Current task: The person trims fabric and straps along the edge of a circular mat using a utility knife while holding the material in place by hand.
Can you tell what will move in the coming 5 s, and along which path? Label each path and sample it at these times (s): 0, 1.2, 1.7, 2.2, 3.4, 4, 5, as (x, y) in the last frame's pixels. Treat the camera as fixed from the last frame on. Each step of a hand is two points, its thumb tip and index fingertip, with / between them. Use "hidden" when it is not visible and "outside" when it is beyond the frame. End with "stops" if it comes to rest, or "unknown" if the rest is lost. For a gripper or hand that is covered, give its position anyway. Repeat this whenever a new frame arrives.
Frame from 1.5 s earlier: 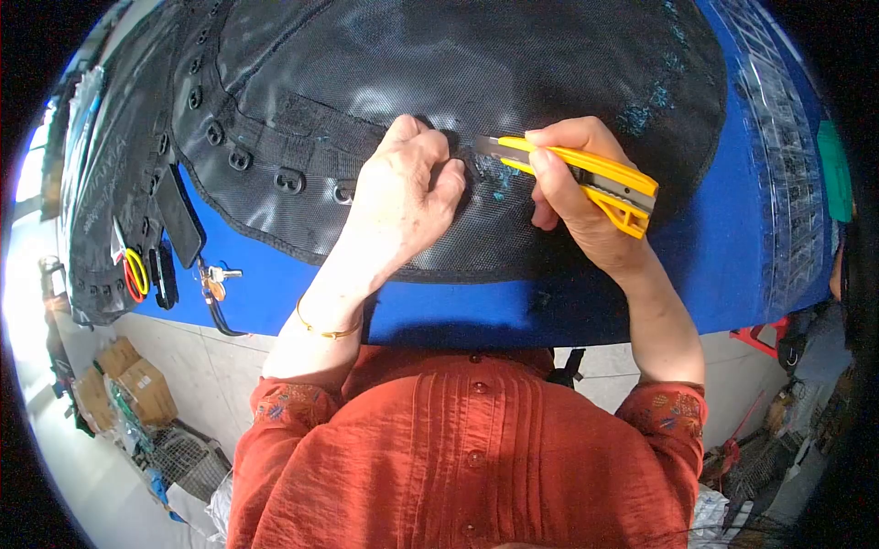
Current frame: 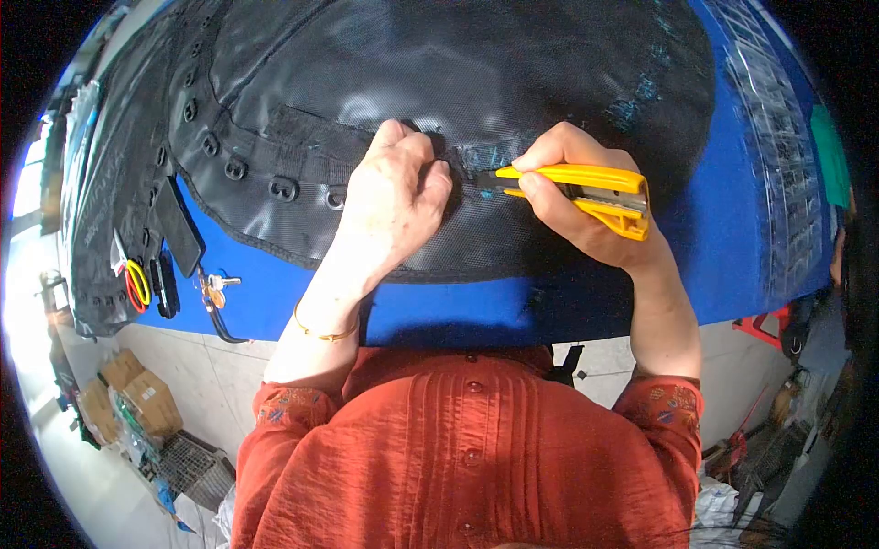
yellow utility knife: (584, 189) (562, 190) (552, 193) (557, 194) (577, 192) (566, 192) (575, 185)
right hand: (525, 184)/(537, 176) (499, 177)/(509, 152) (495, 179)/(506, 154) (500, 181)/(510, 157) (519, 181)/(523, 166) (513, 186)/(515, 170) (519, 177)/(522, 161)

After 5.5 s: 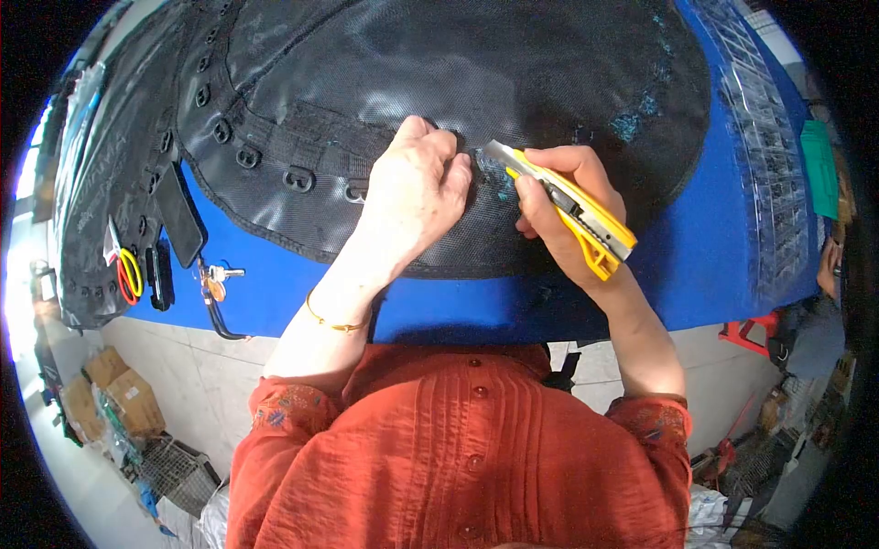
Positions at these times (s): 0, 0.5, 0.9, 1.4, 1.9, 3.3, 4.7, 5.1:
yellow utility knife: (571, 206) (558, 210) (560, 211) (570, 213) (577, 209) (578, 211) (560, 217) (556, 218)
right hand: (518, 184)/(532, 164) (508, 187)/(524, 164) (511, 190)/(522, 167) (522, 190)/(530, 174) (532, 190)/(534, 173) (533, 196)/(536, 181) (511, 188)/(525, 168) (506, 189)/(521, 167)

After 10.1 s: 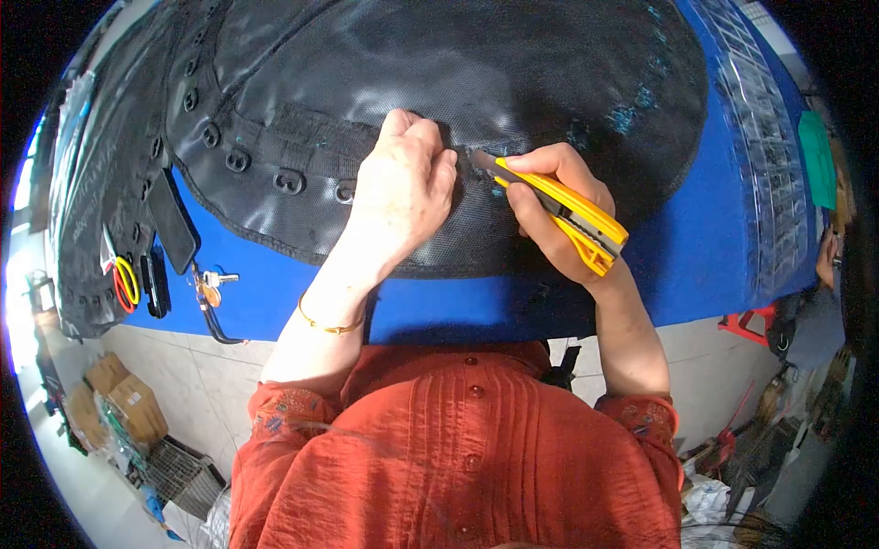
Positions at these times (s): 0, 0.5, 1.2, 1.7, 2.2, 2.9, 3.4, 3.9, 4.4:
left hand: (447, 154)/(436, 152) (460, 161)/(436, 159) (450, 165)/(430, 169) (450, 166)/(428, 168) (448, 165)/(428, 165) stops

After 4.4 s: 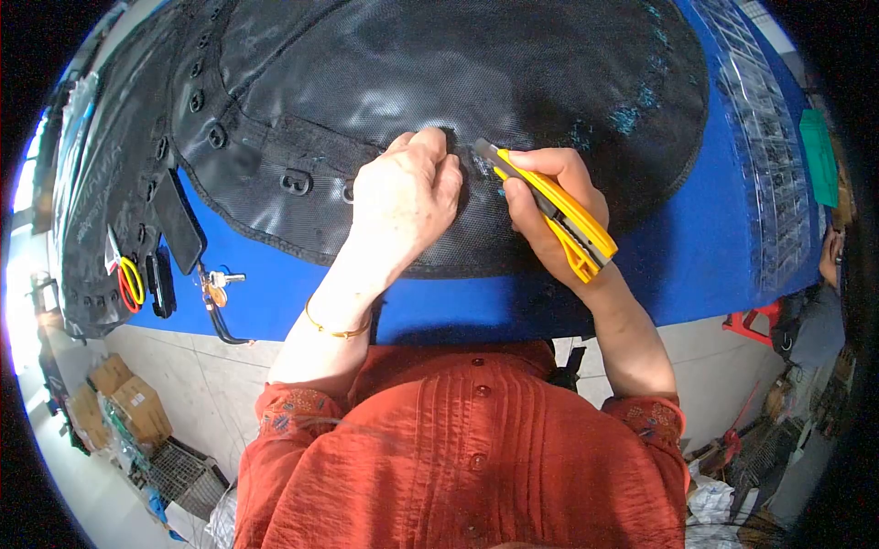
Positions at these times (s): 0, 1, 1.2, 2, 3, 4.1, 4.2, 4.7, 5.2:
yellow utility knife: (556, 209) (560, 212) (560, 208) (557, 206) (560, 208) (604, 165) stops
black webbing strap: (352, 152) (352, 151) (352, 152) (351, 152) (352, 152) (362, 158) (380, 158) stops
left hand: (455, 158)/(434, 162) (455, 158)/(434, 162) (456, 159)/(435, 163) (456, 157)/(435, 162) (453, 158)/(437, 161) (434, 177)/(393, 170) (407, 174)/(366, 165) (339, 128)/(310, 125) (271, 166)/(260, 161)
right hand: (508, 187)/(520, 161) (512, 190)/(523, 168) (511, 184)/(524, 161) (510, 185)/(522, 160) (517, 186)/(523, 164) (570, 138)/(582, 119) stops

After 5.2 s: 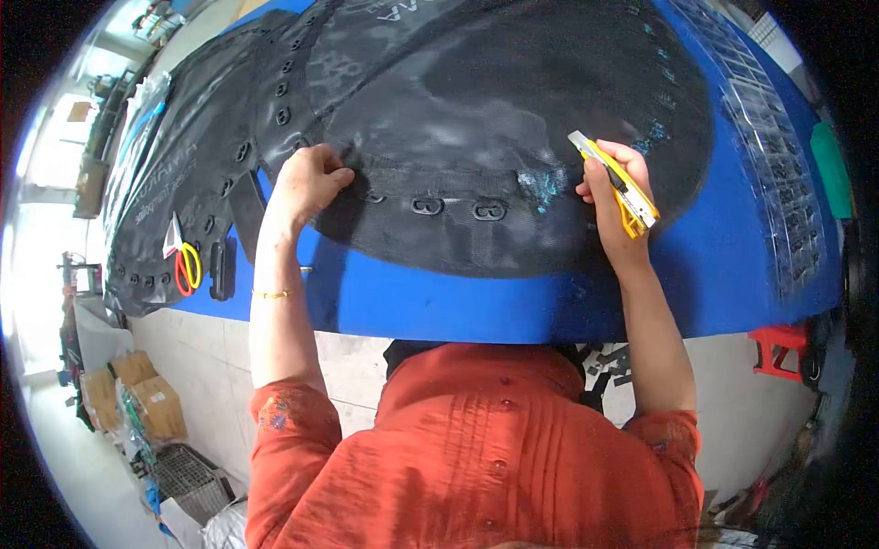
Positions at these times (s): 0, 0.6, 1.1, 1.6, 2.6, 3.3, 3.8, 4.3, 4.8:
yellow utility knife: (619, 184) (619, 182) (621, 183) (617, 184) (642, 173) (604, 228) (597, 232) (598, 243) (603, 243)
left hand: (349, 179)/(338, 175) (343, 165)/(337, 156) (355, 160)/(350, 138) (489, 194)/(482, 155) (519, 191)/(501, 179) (516, 187)/(498, 182) (514, 187)/(496, 181) (514, 187)/(498, 179) (522, 185)/(498, 176)
right hand: (591, 161)/(597, 147) (591, 157)/(597, 147) (593, 158)/(599, 148) (589, 161)/(597, 151) (623, 149)/(623, 142) (572, 207)/(572, 193) (567, 211)/(567, 196) (569, 222)/(570, 207) (569, 220)/(571, 205)

